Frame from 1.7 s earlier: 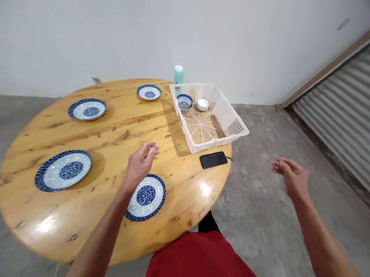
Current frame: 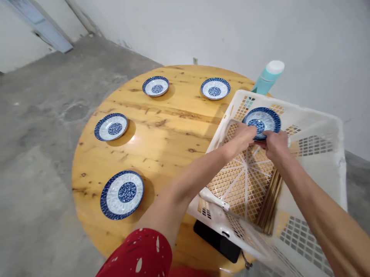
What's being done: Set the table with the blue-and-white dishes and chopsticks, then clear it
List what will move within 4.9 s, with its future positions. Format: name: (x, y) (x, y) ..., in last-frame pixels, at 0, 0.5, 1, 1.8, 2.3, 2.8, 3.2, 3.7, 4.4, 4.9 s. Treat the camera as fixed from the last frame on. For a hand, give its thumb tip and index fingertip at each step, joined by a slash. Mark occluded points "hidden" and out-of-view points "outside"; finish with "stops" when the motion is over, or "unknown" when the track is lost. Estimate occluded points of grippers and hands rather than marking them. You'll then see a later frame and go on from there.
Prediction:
small blue-and-white bowl: (261, 122) (229, 91) (160, 121) (159, 119) (159, 121) stops
small blue-and-white bowl: (260, 133) (224, 107) (162, 129) stops
right hand: (261, 132)/(264, 129) (227, 110)/(229, 103) (164, 129)/(163, 126) (163, 126)/(164, 122) (163, 128)/(164, 125) (157, 153)/(167, 149) (145, 225)/(161, 216) outside outside (48, 273)/(68, 262)

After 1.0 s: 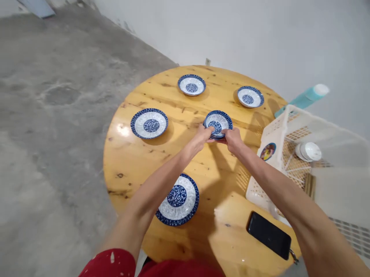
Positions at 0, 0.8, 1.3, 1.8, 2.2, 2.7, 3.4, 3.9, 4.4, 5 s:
small blue-and-white bowl: (218, 123) (209, 120) (209, 122) stops
small blue-and-white bowl: (217, 131) (208, 127) stops
left hand: (216, 128)/(213, 125) (204, 124)/(206, 122) (206, 123)/(205, 124) (182, 132)/(183, 134) (97, 206)/(106, 201) outside outside outside/(22, 236) (71, 180)/(83, 177) (103, 135)/(110, 139)
right hand: (221, 132)/(222, 129) (211, 127)/(211, 124) (211, 130)/(211, 126) (219, 156)/(224, 152) (220, 227)/(224, 218) outside outside outside/(123, 270) (134, 240)/(142, 234) (136, 242)/(142, 239)

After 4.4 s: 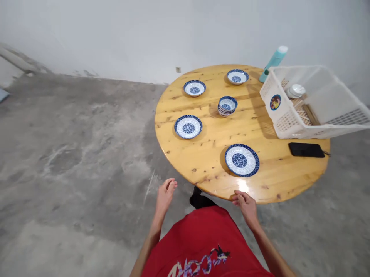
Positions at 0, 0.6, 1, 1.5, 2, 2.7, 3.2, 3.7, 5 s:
small blue-and-white bowl: (228, 105) (228, 105) (228, 105) (228, 105) (228, 105) (228, 105) (228, 105) (228, 105) (232, 98)
left hand: (174, 182)/(174, 181) (171, 145)/(172, 148) (163, 127)/(165, 131) (172, 127)/(172, 133) (177, 127)/(175, 132) (177, 127)/(176, 131) (176, 125)/(175, 129) (193, 101)/(192, 104) (226, 91)/(222, 96)
right hand: (237, 195)/(235, 193) (239, 194)/(238, 196) (217, 189)/(217, 192) (194, 174)/(195, 177) (197, 168)/(196, 172) (198, 168)/(197, 172) (198, 165)/(196, 171) (228, 128)/(226, 131) (240, 102)/(240, 106)

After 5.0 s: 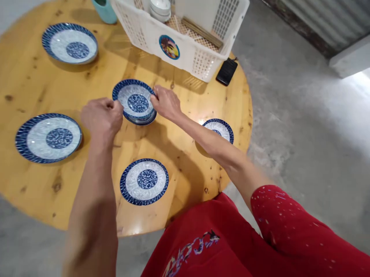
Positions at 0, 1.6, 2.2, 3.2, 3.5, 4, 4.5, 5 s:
small blue-and-white bowl: (135, 99) (218, 138) stops
left hand: (118, 103)/(121, 111) (191, 140)/(190, 145) (130, 186)/(137, 185) outside outside/(120, 266) (41, 275)/(55, 264) (56, 226)/(68, 220) (33, 182)/(46, 184)
right hand: (151, 93)/(156, 97) (238, 141)/(238, 146) (225, 190)/(226, 185) (228, 228)/(224, 219) (227, 230)/(225, 221) (162, 266)/(163, 255) (169, 239)/(172, 230) (167, 219)/(172, 211)

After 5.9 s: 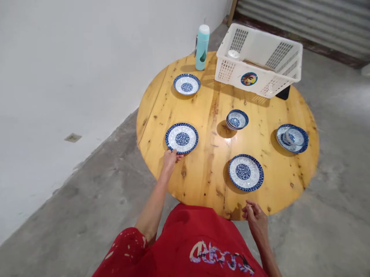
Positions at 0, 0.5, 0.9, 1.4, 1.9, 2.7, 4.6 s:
small blue-and-white bowl: (237, 119) (237, 119) (237, 119) (237, 119) (237, 118) (256, 151) (248, 171)
left hand: (177, 150)/(178, 152) (178, 148)/(180, 152) (180, 149)/(183, 155) (214, 152)/(213, 156) (232, 116)/(229, 122) (248, 147)/(243, 152) (230, 118)/(227, 120)
right hand: (247, 205)/(246, 203) (248, 206)/(246, 205) (253, 205)/(250, 204) (263, 168)/(259, 168) (249, 121)/(248, 127) (268, 155)/(271, 163) (247, 119)/(249, 124)

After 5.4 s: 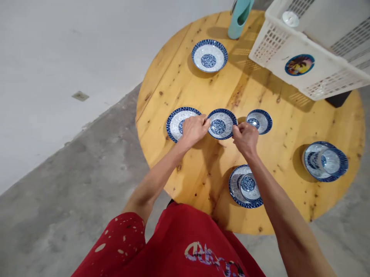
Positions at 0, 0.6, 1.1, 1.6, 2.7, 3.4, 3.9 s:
small blue-and-white bowl: (221, 124) (187, 124) stops
left hand: (208, 120)/(206, 126) (173, 121)/(175, 126) (173, 122)/(174, 126) (146, 122)/(150, 129) (140, 229)/(142, 231) (95, 210)/(100, 212) (84, 161)/(89, 164)
right hand: (235, 126)/(233, 131) (201, 126)/(201, 130) (198, 126)/(200, 132) (209, 168)/(210, 175) (199, 251)/(198, 249) (164, 223)/(166, 223) (128, 192)/(131, 194)

